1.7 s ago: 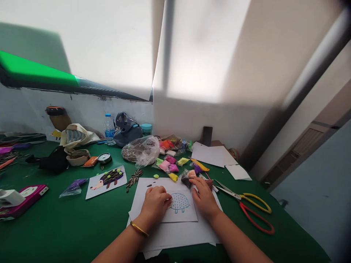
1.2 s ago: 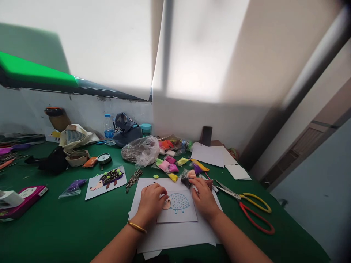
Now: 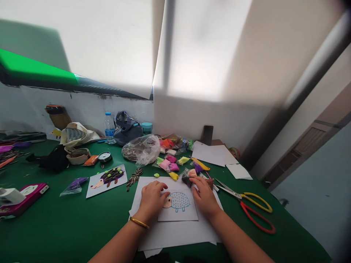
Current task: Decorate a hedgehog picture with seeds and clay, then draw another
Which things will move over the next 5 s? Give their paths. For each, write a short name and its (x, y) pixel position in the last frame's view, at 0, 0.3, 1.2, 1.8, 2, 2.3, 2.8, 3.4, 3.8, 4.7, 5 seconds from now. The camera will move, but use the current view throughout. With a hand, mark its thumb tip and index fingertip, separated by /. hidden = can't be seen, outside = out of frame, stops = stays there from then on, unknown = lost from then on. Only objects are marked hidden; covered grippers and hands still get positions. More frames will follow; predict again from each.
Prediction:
small bag of purple clay: (198, 169) (198, 169) (198, 169) (198, 169) (198, 169) (198, 169) (198, 169) (198, 169) (197, 169) (182, 178) (179, 185)
small bag of brown clay: (210, 183) (210, 183) (210, 183) (203, 180) (198, 176) (197, 176) (196, 175) (196, 177) stops
left hand: (166, 192)/(167, 190) (160, 185)/(162, 186) (162, 188)/(164, 189) (161, 180)/(163, 182) (160, 177)/(161, 179) (153, 179)/(154, 179) (160, 192)/(163, 189) (162, 192)/(165, 190) (162, 191)/(166, 191) (173, 186)/(171, 175) (177, 186)/(180, 183)
right hand: (195, 187)/(189, 179) (196, 187)/(190, 184) (188, 183)/(183, 179) (206, 184)/(201, 177) (202, 180)/(196, 173) (203, 182)/(196, 172) (201, 180)/(197, 170) (202, 182)/(195, 175) (201, 176)/(197, 172) (184, 185)/(185, 176) (179, 192)/(178, 184)

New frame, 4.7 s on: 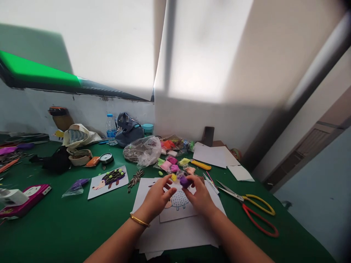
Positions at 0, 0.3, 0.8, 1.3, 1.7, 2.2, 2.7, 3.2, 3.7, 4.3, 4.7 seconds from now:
small bag of purple clay: (184, 180) (180, 188) (181, 190) (180, 192) (181, 187) (184, 189) (185, 190) (185, 193) (185, 192) (183, 192) (181, 193)
left hand: (175, 188)/(173, 177) (179, 188)/(181, 185) (175, 186)/(179, 185) (175, 189)/(176, 194) (171, 183)/(171, 191) (177, 190)/(175, 188) (181, 189)/(174, 193) (182, 196)/(178, 194) (180, 194)/(177, 194) (175, 192)/(181, 191) (176, 192)/(180, 189)
right hand: (185, 187)/(186, 178) (181, 194)/(180, 186) (182, 195)/(181, 186) (179, 196)/(179, 190) (182, 191)/(182, 181) (185, 194)/(183, 182) (181, 197)/(180, 186) (178, 204)/(177, 187) (180, 201)/(180, 183) (182, 198)/(179, 190) (184, 196)/(181, 199)

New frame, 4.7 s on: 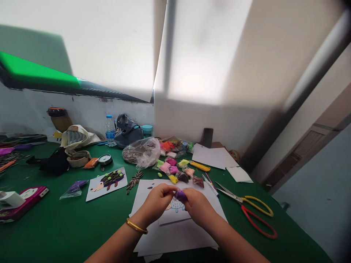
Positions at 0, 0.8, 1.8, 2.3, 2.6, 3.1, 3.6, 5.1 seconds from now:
small bag of purple clay: (180, 195) (180, 200) (178, 197) (182, 197) (184, 197) (186, 194) (181, 193) (197, 187)
lump of purple clay: hidden hidden (176, 198) (174, 193) (165, 181) (161, 183) hidden (161, 185)
left hand: (175, 194)/(179, 191) (178, 205)/(178, 201) (177, 193)/(174, 202) (177, 200)/(178, 191) (168, 184)/(167, 178) (169, 180)/(168, 182) (179, 195)/(181, 200) (160, 178)/(164, 178)
right hand: (183, 198)/(180, 201) (184, 203)/(183, 205) (183, 197)/(181, 200) (181, 201)/(178, 203) (181, 203)/(180, 202) (182, 199)/(180, 193) (182, 198)/(176, 196) (198, 186)/(195, 180)

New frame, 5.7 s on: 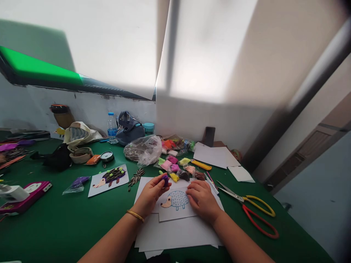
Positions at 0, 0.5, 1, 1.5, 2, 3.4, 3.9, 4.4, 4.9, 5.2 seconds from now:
small bag of purple clay: (199, 186) (200, 186) (200, 186) (200, 186) (200, 186) (185, 189) stops
lump of purple clay: (165, 180) (175, 194) (164, 183) (166, 183) (165, 180) hidden hidden hidden hidden hidden
left hand: (166, 181)/(167, 175) (180, 199)/(177, 190) (166, 184)/(169, 177) (168, 185)/(171, 179) (166, 182)/(168, 177) (183, 189)/(181, 192) (184, 189)/(179, 194) (178, 189)/(181, 179) (181, 192)/(184, 188) (183, 191)/(185, 188)
right hand: (190, 195)/(185, 194) (185, 200)/(178, 192) (206, 180)/(202, 175) (205, 181)/(201, 175) (205, 181)/(201, 177) (188, 194)/(184, 184) (190, 193)/(185, 190) (191, 189)/(187, 186) (190, 190)/(186, 186) (188, 192)/(183, 185)

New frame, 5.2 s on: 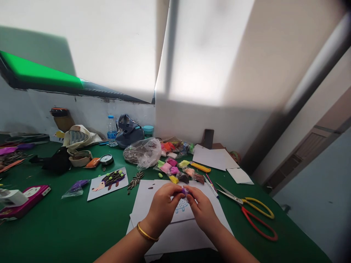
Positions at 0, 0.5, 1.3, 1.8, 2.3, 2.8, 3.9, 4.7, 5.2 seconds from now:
small bag of purple clay: (185, 191) (200, 192) (208, 192) stops
left hand: (182, 194)/(184, 191) (170, 185)/(174, 184) (175, 193)/(177, 191) (174, 194)/(174, 191) (177, 197)/(180, 192) (177, 198)/(179, 198) (177, 197)/(180, 196) (177, 199)/(179, 200) (177, 199)/(177, 202)
right hand: (187, 195)/(182, 188) (203, 186)/(197, 181) (184, 199)/(178, 191) (183, 199)/(180, 189) (184, 198)/(181, 192) (183, 199)/(179, 195) (183, 204)/(177, 193) (182, 202)/(177, 197) (184, 201)/(178, 198)

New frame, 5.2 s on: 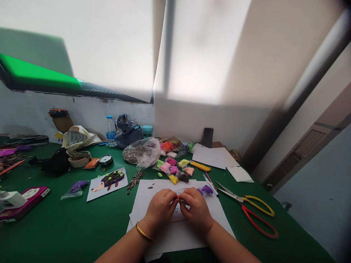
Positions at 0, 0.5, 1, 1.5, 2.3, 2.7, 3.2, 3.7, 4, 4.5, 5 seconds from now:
left hand: (176, 198)/(176, 201) (177, 199)/(179, 197) (177, 199)/(178, 198) (176, 198)/(175, 202) (173, 194)/(174, 194) (174, 194)/(176, 190) (172, 191)/(175, 189) (165, 185)/(165, 183) (168, 187)/(168, 187) (174, 194)/(172, 195) (174, 196)/(177, 195)
right hand: (183, 201)/(177, 197) (183, 200)/(178, 195) (180, 200)/(176, 195) (182, 200)/(178, 199) (198, 185)/(192, 176) (194, 187)/(190, 178) (188, 196)/(183, 187) (190, 195)/(185, 186) (190, 192)/(186, 186) (187, 195)/(182, 190) (182, 198)/(176, 194)

